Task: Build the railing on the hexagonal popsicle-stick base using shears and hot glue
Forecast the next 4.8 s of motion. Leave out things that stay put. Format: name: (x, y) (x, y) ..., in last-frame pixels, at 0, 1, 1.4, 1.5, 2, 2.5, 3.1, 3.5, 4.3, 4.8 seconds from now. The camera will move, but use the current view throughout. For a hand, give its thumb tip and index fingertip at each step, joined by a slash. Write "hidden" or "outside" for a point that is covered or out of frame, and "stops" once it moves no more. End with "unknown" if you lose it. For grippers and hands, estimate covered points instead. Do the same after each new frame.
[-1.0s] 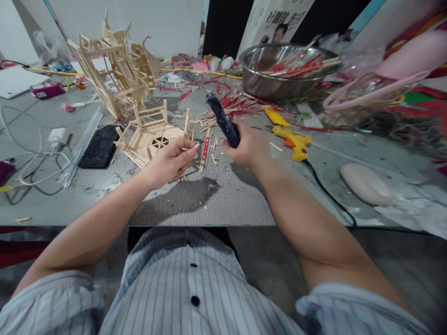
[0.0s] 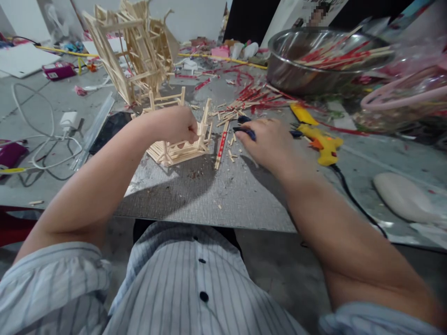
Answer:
dark blue shears: (247, 129) (258, 135) stops
thin wooden stick: (199, 133) (196, 134) (197, 135) (196, 135) (198, 134) (196, 133) (190, 137) (187, 140) (180, 141) (172, 142)
left hand: (187, 139)/(188, 143) (188, 140)/(184, 145) (191, 140)/(185, 145) (192, 139)/(185, 145) (192, 140)/(186, 144) (190, 139)/(183, 146) (185, 147)/(180, 140) (172, 148)/(171, 146) (167, 148)/(162, 154) (168, 150)/(161, 155)
right hand: (235, 134)/(236, 132) (196, 138)/(197, 141) (198, 139)/(198, 141) (199, 139)/(198, 141) (202, 139)/(204, 134) (195, 135)/(193, 135) (194, 131)/(196, 136) (194, 135)/(196, 140) (191, 135)/(190, 142) (181, 140)/(170, 144)

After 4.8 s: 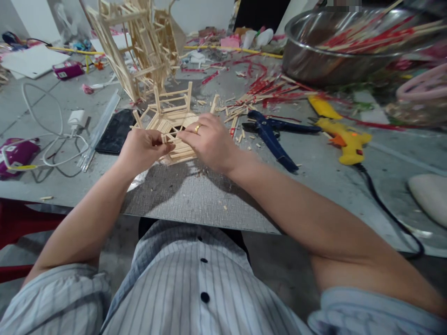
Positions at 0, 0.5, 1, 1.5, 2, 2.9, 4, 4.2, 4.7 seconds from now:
hexagonal stick base with railing: (176, 131) (176, 131) (176, 131) (176, 131) (176, 131) (176, 120) stops
thin wooden stick: (176, 139) (179, 138) (178, 137) (201, 141) (211, 134) (204, 134) stops
left hand: (171, 147)/(165, 152) (177, 148)/(167, 150) (174, 147)/(168, 151) (192, 142)/(185, 138) (195, 135)/(197, 137) (196, 132)/(195, 135) (197, 132)/(194, 140) stops
right hand: (184, 137)/(174, 141) (190, 135)/(180, 142) (190, 135)/(178, 139) (210, 137)/(212, 135) (201, 138)/(211, 145) (202, 141)/(213, 146) (202, 141)/(212, 146) (201, 141)/(210, 147) (201, 142)/(207, 147)

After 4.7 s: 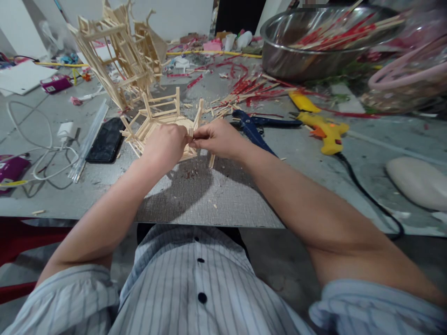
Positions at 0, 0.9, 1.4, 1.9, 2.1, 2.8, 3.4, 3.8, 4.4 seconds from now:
hexagonal stick base with railing: (163, 125) (170, 136) (170, 136) (170, 136) (170, 136) (170, 136) (170, 136) (170, 134) (169, 138)
thin wooden stick: (191, 137) (182, 139) (178, 140) (179, 139) (180, 139) (179, 137) (183, 136) (185, 137) (173, 143)
left hand: (184, 139)/(182, 146) (185, 143)/(194, 108) (163, 155)/(162, 152) (165, 150)/(160, 152) (165, 150)/(161, 151) (165, 147)/(159, 152) (165, 149)/(165, 141) (168, 152)/(167, 141) unknown
right hand: (188, 146)/(194, 150) (183, 132)/(179, 138) (190, 130)/(190, 138) (191, 131)/(188, 140) (190, 132)/(188, 140) (189, 130)/(191, 139) (198, 132)/(189, 116) (204, 125)/(199, 116) (192, 153)/(187, 152)

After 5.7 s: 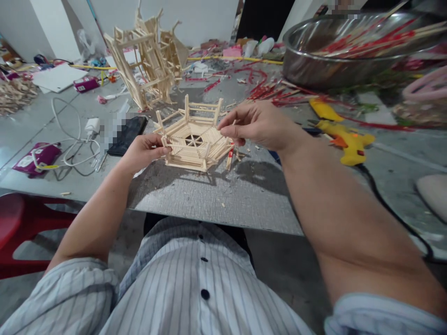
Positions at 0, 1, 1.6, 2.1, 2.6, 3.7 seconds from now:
yellow hot glue gun: (349, 141) (349, 141) (349, 141) (349, 141) (349, 141) (356, 126)
thin wooden stick: hidden (186, 147) (186, 147) (232, 115) (335, 108) hidden
right hand: (215, 134)/(219, 131) (198, 151)/(202, 156) (199, 151)/(201, 156) (218, 128)/(217, 124) (331, 116)/(329, 116) (362, 135)/(378, 131)

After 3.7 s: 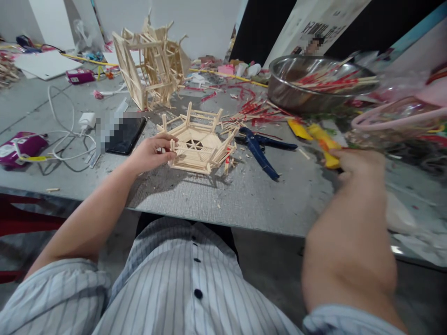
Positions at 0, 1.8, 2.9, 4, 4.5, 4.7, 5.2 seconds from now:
yellow hot glue gun: (325, 144) (174, 141) (178, 136) (185, 133) (184, 134) (183, 133) hidden
right hand: (326, 152)/(338, 150) (201, 160)/(202, 144) (201, 155)/(202, 139) (200, 152)/(202, 138) (201, 153)/(205, 141) unknown

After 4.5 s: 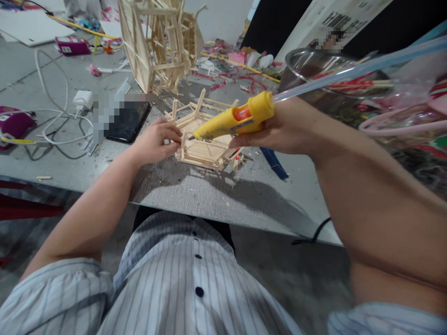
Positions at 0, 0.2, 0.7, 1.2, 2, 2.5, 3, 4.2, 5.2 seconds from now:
yellow hot glue gun: (239, 117) (248, 111) (269, 95) (252, 100) (250, 102) (250, 99) (263, 88) (341, 136) hidden
left hand: (178, 145)/(183, 149) (178, 145)/(182, 150) (178, 145)/(182, 149) (181, 146)/(182, 149) (181, 148)/(183, 150) (181, 148)/(183, 149) (181, 149)/(182, 149) (173, 152)/(182, 144) (187, 158)/(186, 150)

